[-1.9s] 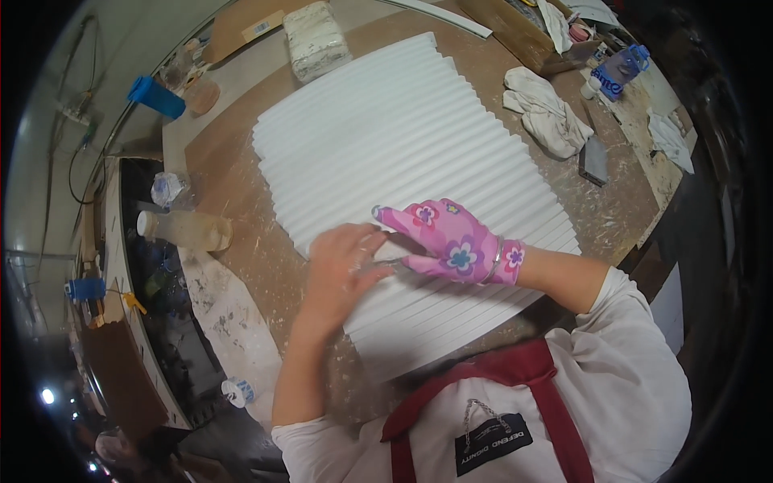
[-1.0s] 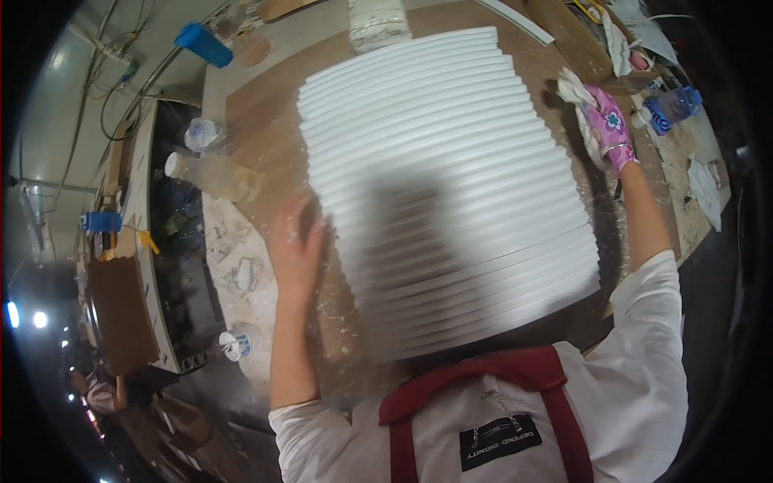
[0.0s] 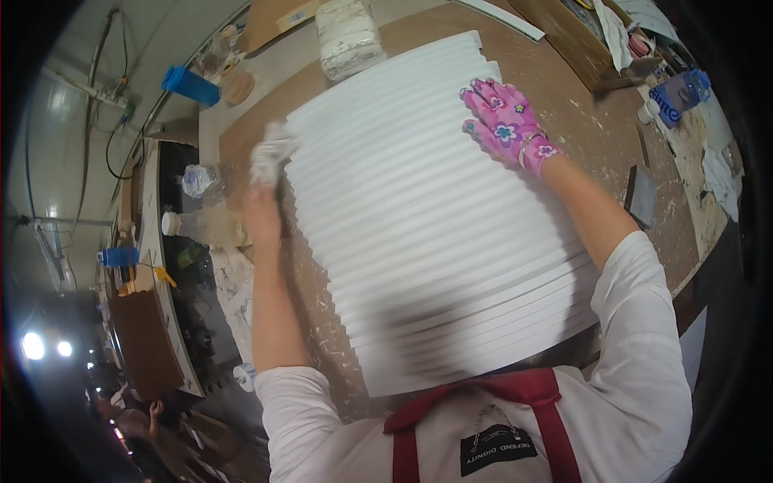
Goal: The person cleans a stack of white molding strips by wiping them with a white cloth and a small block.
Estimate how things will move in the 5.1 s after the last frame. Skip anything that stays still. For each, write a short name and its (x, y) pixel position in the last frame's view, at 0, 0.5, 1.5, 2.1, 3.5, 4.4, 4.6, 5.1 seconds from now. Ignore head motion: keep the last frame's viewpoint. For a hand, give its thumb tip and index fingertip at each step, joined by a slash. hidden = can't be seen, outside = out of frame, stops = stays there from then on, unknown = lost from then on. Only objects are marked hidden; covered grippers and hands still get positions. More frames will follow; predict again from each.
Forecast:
white cloth: (272, 153) (369, 101) (259, 146) (275, 132) (360, 74) (462, 101) (526, 75) (564, 89)
left hand: (267, 178)/(260, 172) (382, 142)/(382, 120) (281, 147)/(275, 143) (281, 153)/(278, 141) (315, 115)/(303, 104) (366, 144)/(348, 116) (361, 151)/(340, 117) (384, 185)/(363, 150)
right hand: (475, 125)/(473, 94) (466, 113)/(465, 83) (474, 75)/(484, 52) (436, 68)/(440, 40) (370, 100)/(368, 87) (467, 112)/(470, 112) (517, 83)/(513, 74) (584, 97)/(581, 88)

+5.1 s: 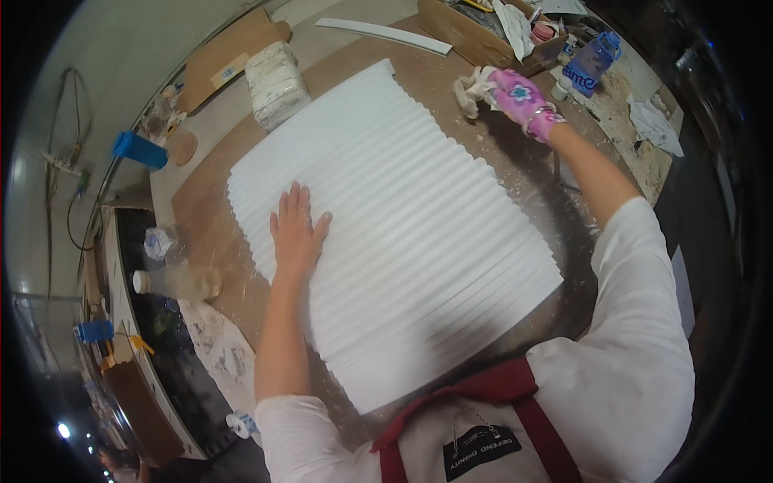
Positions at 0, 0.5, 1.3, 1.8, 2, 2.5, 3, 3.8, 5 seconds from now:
white cloth: (476, 92) (462, 125) (408, 214) (320, 263) (270, 310) (462, 341) stops
small gray-white block: (230, 361) (230, 361) (230, 361) (230, 361) (229, 359) (227, 353) (226, 347) (373, 215) (230, 348)
left hand: (325, 217)/(302, 189) (406, 337)/(377, 304) (406, 281)/(368, 241) (302, 288)/(295, 273) (262, 318)/(261, 312) (244, 359)/(237, 348) (232, 346)/(221, 346) (375, 222)/(369, 206) (234, 348)/(220, 345)
right hand: (494, 93)/(490, 86) (491, 134)/(476, 115) (431, 219)/(413, 182) (428, 218)/(425, 180) (426, 218)/(422, 180) (429, 211)/(423, 177) (425, 217)/(421, 179) (423, 219)/(420, 181) (421, 225)/(416, 181)

